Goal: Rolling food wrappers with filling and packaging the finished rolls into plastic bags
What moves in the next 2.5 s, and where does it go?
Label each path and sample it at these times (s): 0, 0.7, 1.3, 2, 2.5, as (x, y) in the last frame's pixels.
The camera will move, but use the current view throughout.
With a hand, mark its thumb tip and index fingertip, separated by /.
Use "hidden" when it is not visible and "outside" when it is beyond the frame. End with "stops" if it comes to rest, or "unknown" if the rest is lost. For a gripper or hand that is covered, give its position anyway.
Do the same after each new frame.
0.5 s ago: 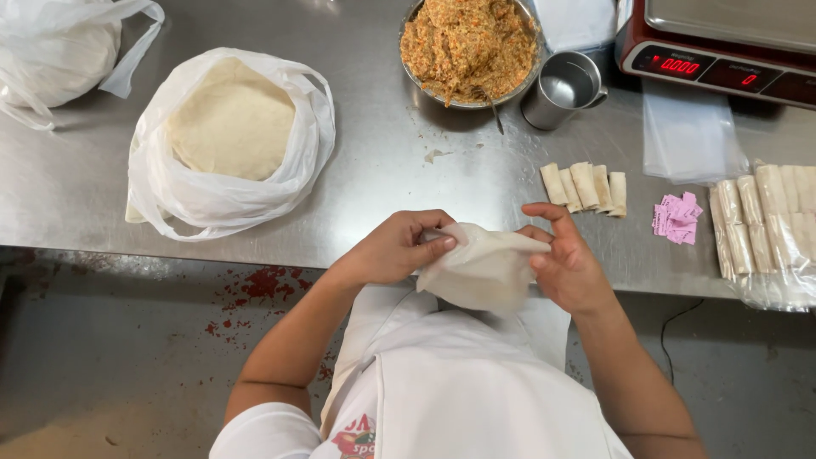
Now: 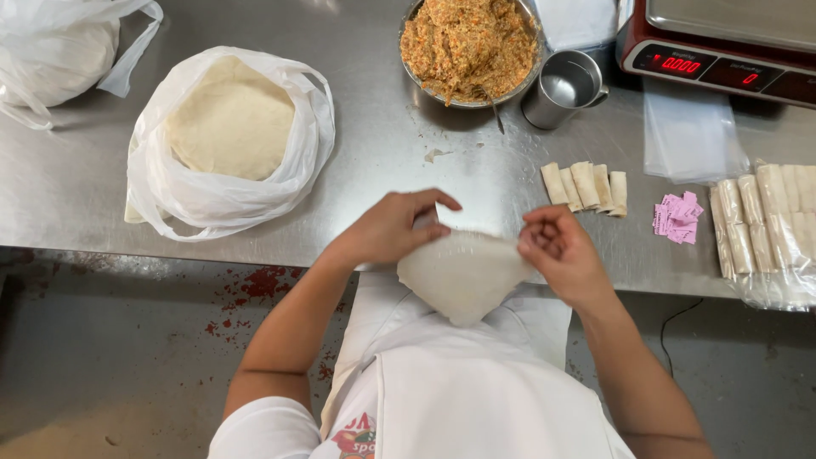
thin translucent food wrapper: (464, 273) (445, 222) (454, 223) stops
metal fork: (497, 117) (497, 117) (497, 85) (505, 110) (566, 173)
small portion of orange filling: hidden hidden hidden (447, 87) (451, 252)
left hand: (445, 230)/(456, 211) (450, 257)/(424, 221) (451, 283)/(441, 245) (442, 279)/(437, 265) (445, 264)/(435, 262)
right hand: (521, 243)/(528, 215) (456, 205)/(459, 174) (510, 91)/(513, 83) (533, 118)/(518, 107) (548, 164)/(539, 171)

